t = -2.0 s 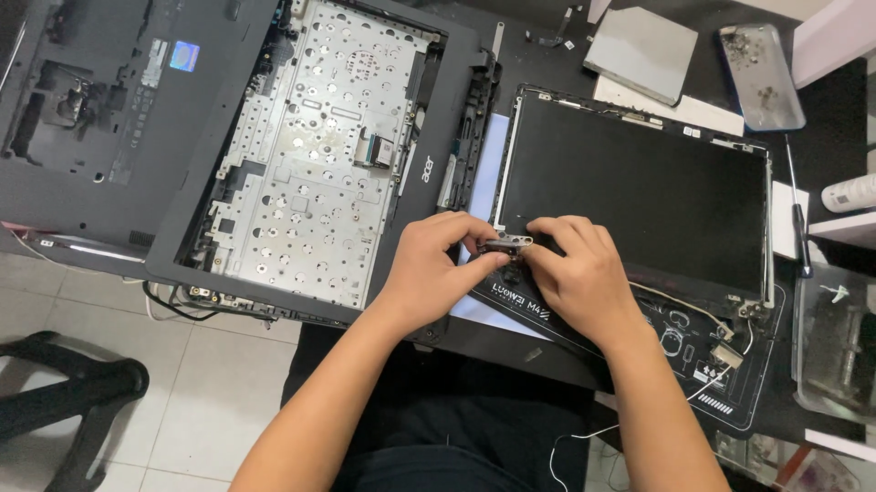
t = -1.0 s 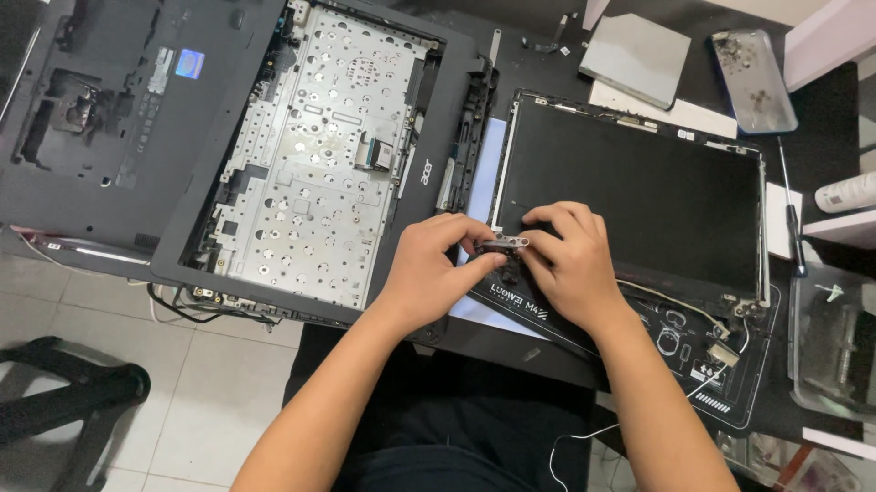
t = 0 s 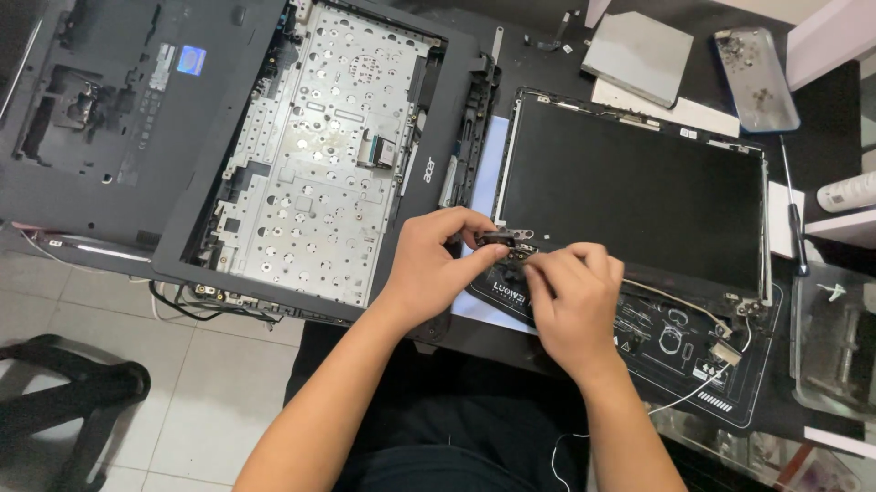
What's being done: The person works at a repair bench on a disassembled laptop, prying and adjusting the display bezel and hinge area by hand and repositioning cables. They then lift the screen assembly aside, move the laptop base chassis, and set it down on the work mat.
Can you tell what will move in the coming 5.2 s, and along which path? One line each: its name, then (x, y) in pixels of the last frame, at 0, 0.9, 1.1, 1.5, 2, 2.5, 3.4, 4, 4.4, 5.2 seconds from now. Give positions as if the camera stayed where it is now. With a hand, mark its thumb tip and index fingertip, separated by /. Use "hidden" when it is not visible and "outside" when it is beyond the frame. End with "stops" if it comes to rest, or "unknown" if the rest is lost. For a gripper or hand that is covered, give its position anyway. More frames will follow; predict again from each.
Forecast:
metal hinge bracket: (509, 238) (506, 232) (504, 234) (504, 239) (503, 243) (504, 244) (502, 242) (509, 241) (518, 248) (528, 253)
right hand: (520, 275)/(522, 270) (505, 255)/(512, 252) (462, 284)/(467, 280) (576, 250)/(575, 248) (497, 263)/(507, 257) (493, 256)/(499, 242) (508, 226)/(514, 234) (508, 252)/(510, 238) (537, 293)/(541, 284) (553, 287)/(566, 277)

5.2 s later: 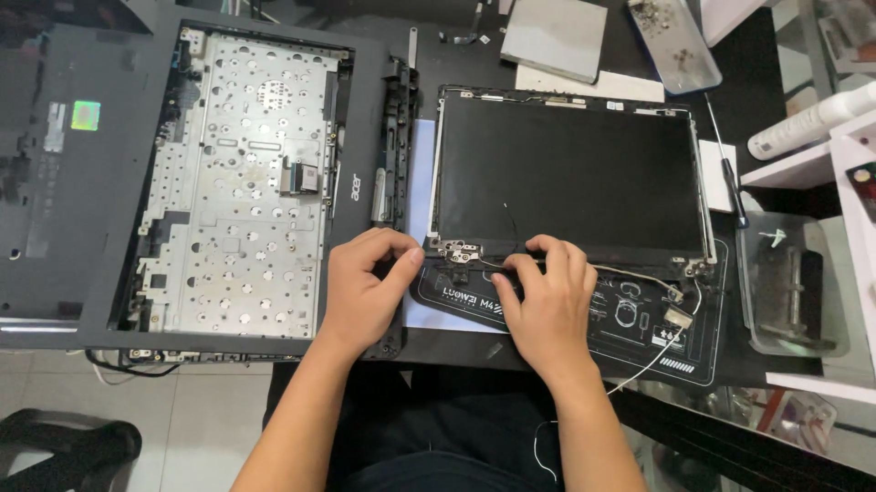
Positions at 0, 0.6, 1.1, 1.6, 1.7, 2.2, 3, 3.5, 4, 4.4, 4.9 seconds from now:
beige display cable with connector: (612, 272) (584, 269) (536, 263) (624, 283) (616, 281) (600, 279) (552, 263) (582, 268) (592, 266) (606, 266) (585, 279)
left hand: (419, 252)/(414, 253) (424, 260)/(417, 260) (435, 264)/(418, 258) (433, 262)/(417, 258) (434, 262)/(416, 259) (427, 262)/(412, 257) (430, 262)/(414, 258) (431, 261)/(415, 258) (433, 264)/(417, 260) (431, 265)/(418, 259) (442, 267)/(426, 260)
right hand: (497, 278)/(509, 267) (622, 280)/(622, 274) (538, 271)/(547, 258) (530, 274)/(529, 262) (523, 277)/(518, 263) (472, 273)/(474, 258) (578, 265)/(583, 265) (613, 274)/(618, 262) (666, 335)/(681, 309) (732, 322)/(737, 316) (683, 327)/(682, 321)

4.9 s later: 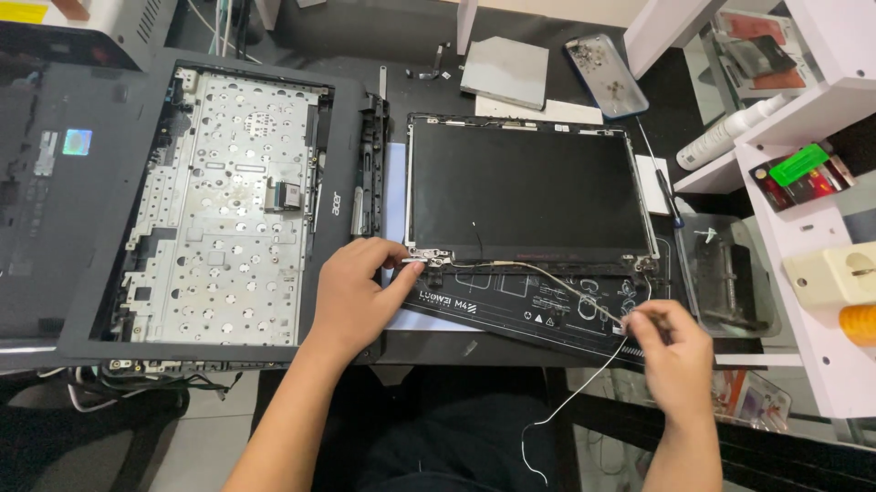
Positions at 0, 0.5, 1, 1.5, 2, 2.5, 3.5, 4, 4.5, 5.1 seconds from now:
left hand: (419, 265)/(404, 261) (529, 347)/(515, 312) (522, 346)/(518, 285) (522, 345)/(518, 284) (521, 345)/(516, 285) (522, 342)/(517, 283) stops
right hand: (639, 313)/(639, 308) (574, 254)/(579, 242) (563, 255)/(567, 237) (575, 266)/(560, 245) (573, 261)/(561, 247) (573, 260)/(561, 244) (552, 155)/(565, 131) (540, 125)/(563, 125) (549, 124)/(578, 135) (553, 127)/(579, 140)

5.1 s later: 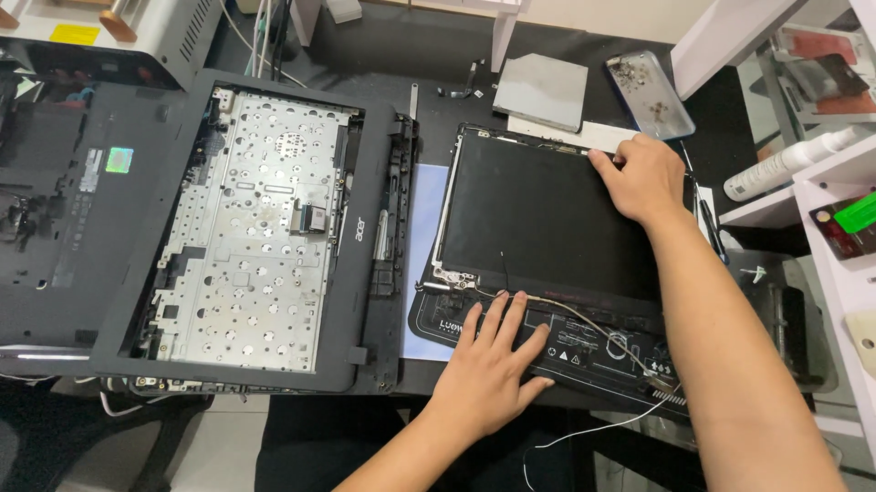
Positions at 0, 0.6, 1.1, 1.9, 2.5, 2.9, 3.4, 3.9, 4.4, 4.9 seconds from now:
beige display cable with connector: (575, 310) (575, 310) (575, 310) (575, 310) (575, 310) (538, 297) (590, 335) stops
left hand: (548, 383)/(544, 326) (547, 384)/(541, 324) (548, 385)/(542, 325) (547, 386)/(543, 326) (545, 389)/(539, 329) (538, 385)/(527, 341) (476, 351)/(477, 334) (439, 277)/(436, 257) (452, 337)/(450, 319) (459, 343)/(437, 289)
right hand: (592, 158)/(619, 172) (594, 153)/(620, 168) (594, 152)/(618, 169) (593, 152)/(616, 170) (613, 157)/(618, 155) (541, 315)/(544, 299) (493, 310)/(491, 276) (479, 304)/(484, 291) (480, 296)/(485, 289) (474, 294)/(477, 285)

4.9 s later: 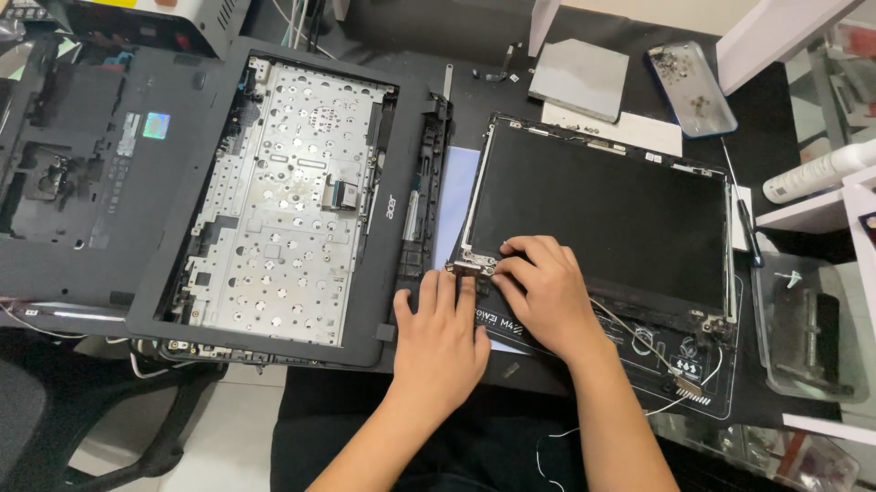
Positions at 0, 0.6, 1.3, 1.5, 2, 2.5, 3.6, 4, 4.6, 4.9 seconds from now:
left hand: (481, 328)/(462, 273) (484, 324)/(467, 274) (488, 317)/(467, 268) (491, 316)/(468, 272) (497, 310)/(470, 270) (495, 312)/(469, 268) (498, 324)/(465, 274) (490, 319)/(464, 271) (465, 297)/(465, 253) (468, 298)/(465, 262)
right hand: (500, 280)/(503, 271) (495, 282)/(498, 267) (508, 266)/(518, 245) (520, 294)/(527, 281) (522, 306)/(527, 295) (516, 288)/(518, 279) (504, 279)/(511, 274) (491, 275)/(494, 269) (479, 278)/(481, 265) (478, 271)/(480, 257)

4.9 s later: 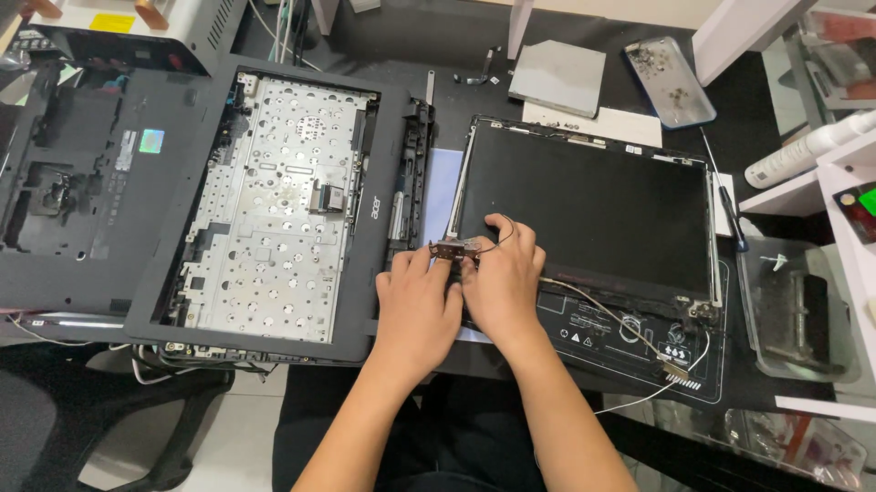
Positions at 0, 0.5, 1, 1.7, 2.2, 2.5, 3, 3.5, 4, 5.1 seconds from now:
left hand: (456, 289)/(452, 255) (445, 296)/(447, 261) (452, 299)/(443, 263) (446, 291)/(449, 263) (453, 302)/(452, 259) (457, 302)/(452, 251) (466, 305)/(453, 256) (449, 293)/(450, 257) (455, 292)/(445, 276) (464, 285)/(447, 244)
right hand: (467, 264)/(469, 250) (470, 262)/(466, 251) (465, 268)/(466, 257) (469, 264)/(469, 254) (467, 261)/(466, 254) (469, 257)/(468, 254) (467, 264)/(464, 252) (472, 263)/(472, 249) (478, 250)/(482, 247) (478, 239)/(485, 246)

